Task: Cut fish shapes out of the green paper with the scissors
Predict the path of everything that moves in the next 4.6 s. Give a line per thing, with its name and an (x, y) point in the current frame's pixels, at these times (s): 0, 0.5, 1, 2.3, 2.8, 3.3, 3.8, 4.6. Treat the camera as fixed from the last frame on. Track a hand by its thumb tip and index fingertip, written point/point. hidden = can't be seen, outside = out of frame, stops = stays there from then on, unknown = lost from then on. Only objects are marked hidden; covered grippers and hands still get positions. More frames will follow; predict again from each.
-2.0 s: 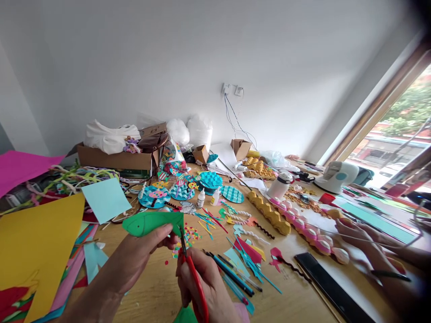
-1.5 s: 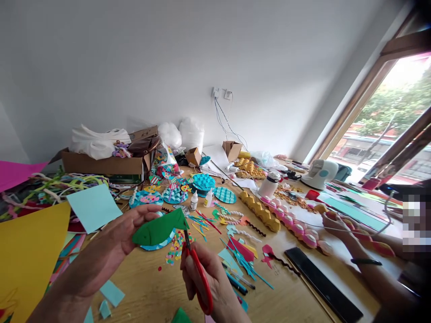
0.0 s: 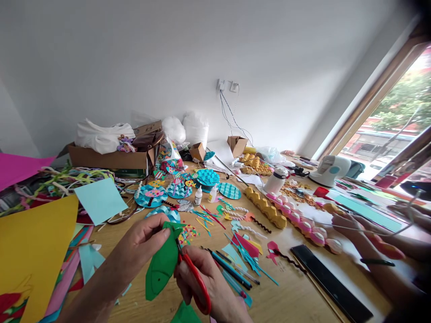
green paper fish: (162, 264) (161, 266) (156, 264) (150, 270) (148, 274) (147, 275) (129, 281) (124, 287)
red-handled scissors: (188, 265) (188, 265) (188, 267) (187, 272) (187, 273) (186, 274) (173, 278) (172, 281)
left hand: (172, 228)/(168, 242) (173, 228)/(170, 242) (172, 228)/(164, 243) (171, 235)/(164, 248) (171, 238)/(167, 250) (171, 242)/(160, 250) (159, 256)/(146, 258) (155, 262)/(144, 263)
right hand: (172, 257)/(178, 280) (174, 257)/(180, 281) (171, 261)/(184, 284) (173, 270)/(186, 285) (176, 269)/(186, 285) (173, 271)/(185, 283) (156, 276)/(174, 290) (154, 281)/(173, 293)

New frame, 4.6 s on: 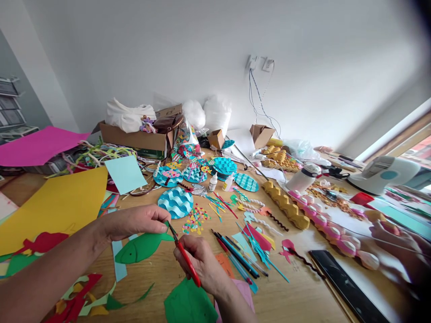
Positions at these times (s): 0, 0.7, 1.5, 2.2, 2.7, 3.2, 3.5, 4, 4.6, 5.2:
green paper fish: (141, 248) (148, 254) (190, 211) (171, 194) (171, 196) (174, 199) (174, 200) (176, 196) (179, 191) (184, 189)
red-handled scissors: (182, 252) (198, 232) (219, 221) (197, 242) (197, 241) (202, 240) (201, 239) (201, 240) (199, 242) (196, 244)
left hand: (168, 233)/(159, 232) (170, 246)/(165, 241) (199, 221)/(191, 227) (188, 205)/(182, 212) (189, 207)/(185, 213) (194, 209)/(191, 211) (194, 210)/(191, 211) (193, 209)/(190, 213) (190, 207)/(189, 205) (189, 201)/(193, 201)
right hand: (166, 248)/(182, 263) (180, 244)/(188, 234) (204, 219)/(210, 220) (195, 238)/(187, 256) (194, 234)/(184, 251) (197, 229)/(189, 246) (199, 230)/(191, 248) (197, 231)/(191, 251) (190, 233)/(190, 252) (183, 235)/(189, 254)

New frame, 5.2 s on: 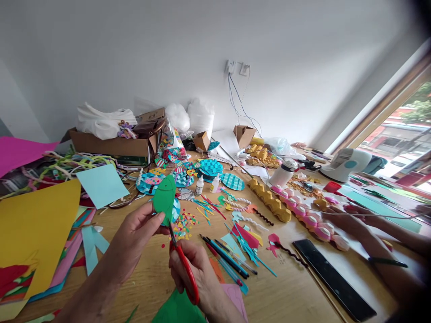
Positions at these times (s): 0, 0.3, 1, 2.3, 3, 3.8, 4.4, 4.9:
green paper fish: (164, 197) (167, 198) (164, 200) (166, 204) (164, 203) (165, 209) stops
left hand: (170, 210)/(175, 209) (168, 211)/(173, 215) (165, 214)/(163, 224) (167, 215)/(164, 226) (172, 213)/(172, 211) (179, 218)/(171, 223) (177, 219)/(168, 226) (177, 219)/(165, 230)
right hand: (164, 248)/(173, 267) (163, 251)/(173, 271) (163, 253)/(174, 271) (166, 251)/(178, 267) (172, 248)/(170, 267) (176, 245)/(170, 262) (174, 244)/(171, 264) (171, 244)/(170, 264)

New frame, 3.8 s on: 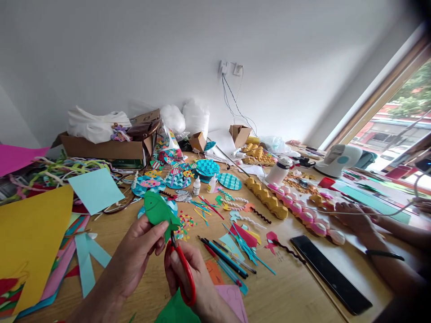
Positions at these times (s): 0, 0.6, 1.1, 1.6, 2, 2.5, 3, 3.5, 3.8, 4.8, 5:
left hand: (174, 221)/(167, 226) (172, 222)/(164, 229) (172, 223)/(161, 234) (173, 224)/(160, 239) (174, 224)/(161, 238) (175, 224)/(161, 239) (173, 225)/(159, 240) (172, 222)/(160, 237) (173, 222)/(162, 236) (170, 226)/(160, 240) (170, 225)/(160, 239)

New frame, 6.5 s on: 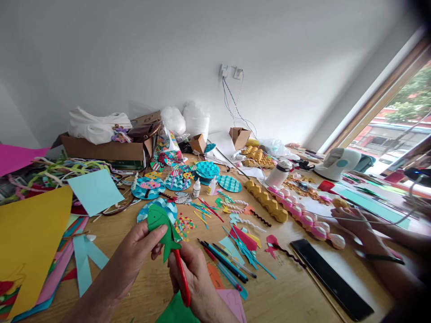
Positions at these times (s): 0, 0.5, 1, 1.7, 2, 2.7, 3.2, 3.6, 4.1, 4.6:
green paper fish: (162, 224) (161, 225) (162, 227) (160, 230) (160, 231) (160, 231) (159, 235) (156, 237) stops
left hand: (170, 227)/(160, 243) (167, 227)/(161, 239) (170, 227)/(162, 240) (166, 226)/(158, 240) (168, 224)/(162, 238) (167, 223)/(164, 234) (168, 224)/(168, 234) (167, 226)/(164, 232) (169, 225)/(170, 226) (168, 225)/(170, 223)

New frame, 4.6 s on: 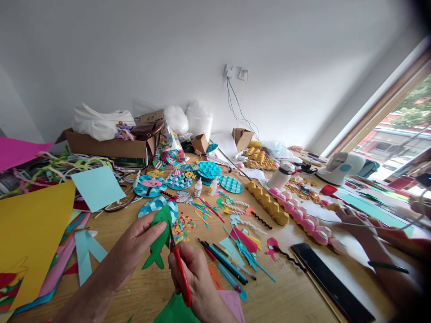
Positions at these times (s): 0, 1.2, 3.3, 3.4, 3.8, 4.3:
green paper fish: (160, 236) hidden (158, 249) (158, 249) (155, 251) (154, 252)

